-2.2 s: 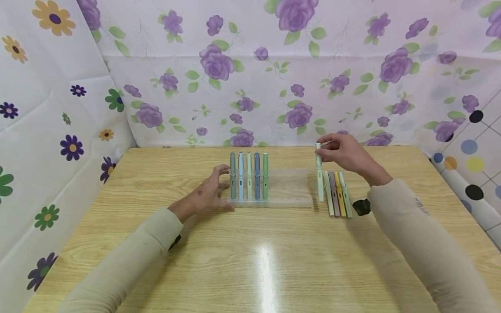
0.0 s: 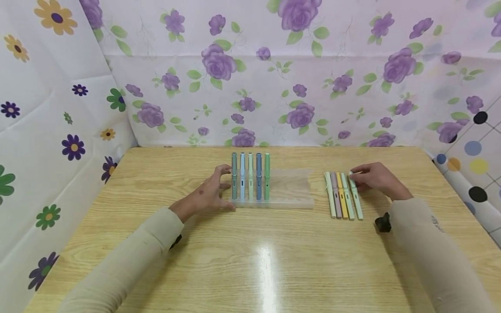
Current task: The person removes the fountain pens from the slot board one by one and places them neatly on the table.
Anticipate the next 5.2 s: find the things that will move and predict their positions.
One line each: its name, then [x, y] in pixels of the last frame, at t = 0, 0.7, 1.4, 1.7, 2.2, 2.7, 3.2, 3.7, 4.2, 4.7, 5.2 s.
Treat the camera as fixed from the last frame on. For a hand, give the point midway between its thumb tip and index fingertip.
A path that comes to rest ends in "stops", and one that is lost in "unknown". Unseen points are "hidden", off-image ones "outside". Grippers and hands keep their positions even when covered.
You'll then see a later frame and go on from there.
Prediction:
right hand: [344, 173] [343, 175] [343, 174] [345, 172] [336, 159] [321, 152] [310, 148] [298, 148] [284, 151] [275, 153] [265, 155]

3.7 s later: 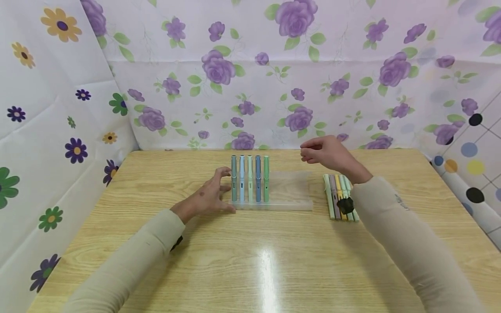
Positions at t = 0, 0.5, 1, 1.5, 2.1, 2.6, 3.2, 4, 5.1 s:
green fountain pen: [266, 179] [266, 179] [266, 179] [266, 179] [267, 179] [270, 175] [286, 177] [305, 177] [338, 180]
right hand: [297, 150] [283, 153] [274, 155] [264, 157] [263, 162] [268, 155] [279, 154] [297, 153] [328, 154]

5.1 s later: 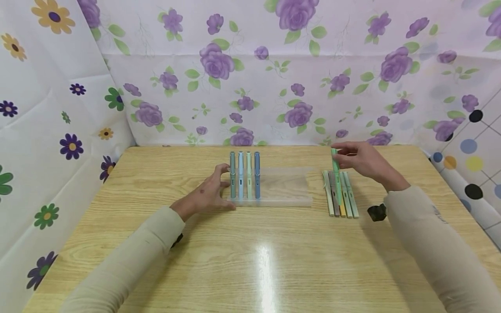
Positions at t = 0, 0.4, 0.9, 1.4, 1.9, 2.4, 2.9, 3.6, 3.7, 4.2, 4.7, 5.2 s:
green fountain pen: [337, 177] [349, 176] [361, 180] [362, 191] [360, 194] [358, 194] [358, 194] [355, 191] stops
right hand: [328, 151] [338, 152] [350, 156] [350, 167] [349, 172] [345, 172] [347, 172] [333, 157] [329, 156] [312, 151] [301, 147] [287, 145]

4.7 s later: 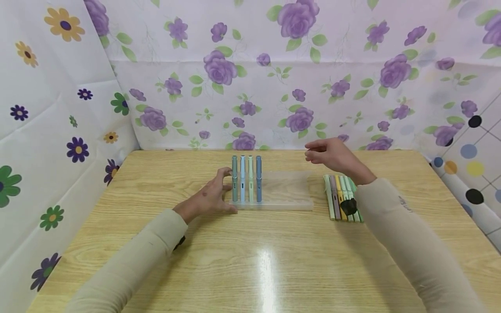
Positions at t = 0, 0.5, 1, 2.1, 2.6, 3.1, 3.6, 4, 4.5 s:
dark blue fountain pen: [259, 179] [259, 179] [259, 179] [259, 178] [263, 177] [282, 176] [303, 174] [318, 174] [339, 176]
right hand: [302, 151] [288, 149] [273, 152] [255, 160] [262, 156] [279, 152] [296, 149] [309, 149] [329, 149]

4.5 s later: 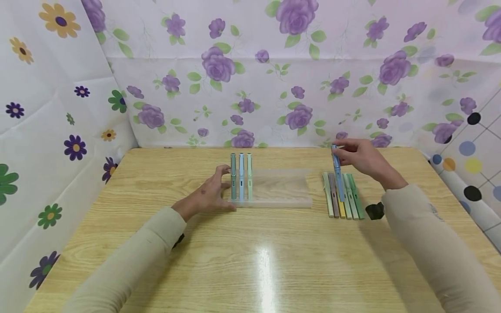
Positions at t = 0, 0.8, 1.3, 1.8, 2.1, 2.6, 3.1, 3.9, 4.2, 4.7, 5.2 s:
dark blue fountain pen: [338, 174] [364, 180] [366, 190] [362, 196] stops
right hand: [328, 147] [352, 155] [352, 166] [350, 174] [351, 174] [353, 169] [336, 155] [299, 146] [288, 144] [264, 149] [250, 155]

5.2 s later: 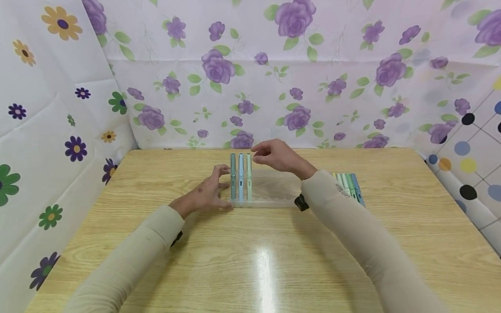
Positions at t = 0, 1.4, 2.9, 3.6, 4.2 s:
pale green fountain pen: [249, 177] [293, 170] [366, 183] [369, 194] [366, 196]
right hand: [249, 155] [286, 144] [353, 159] [357, 172] [354, 174]

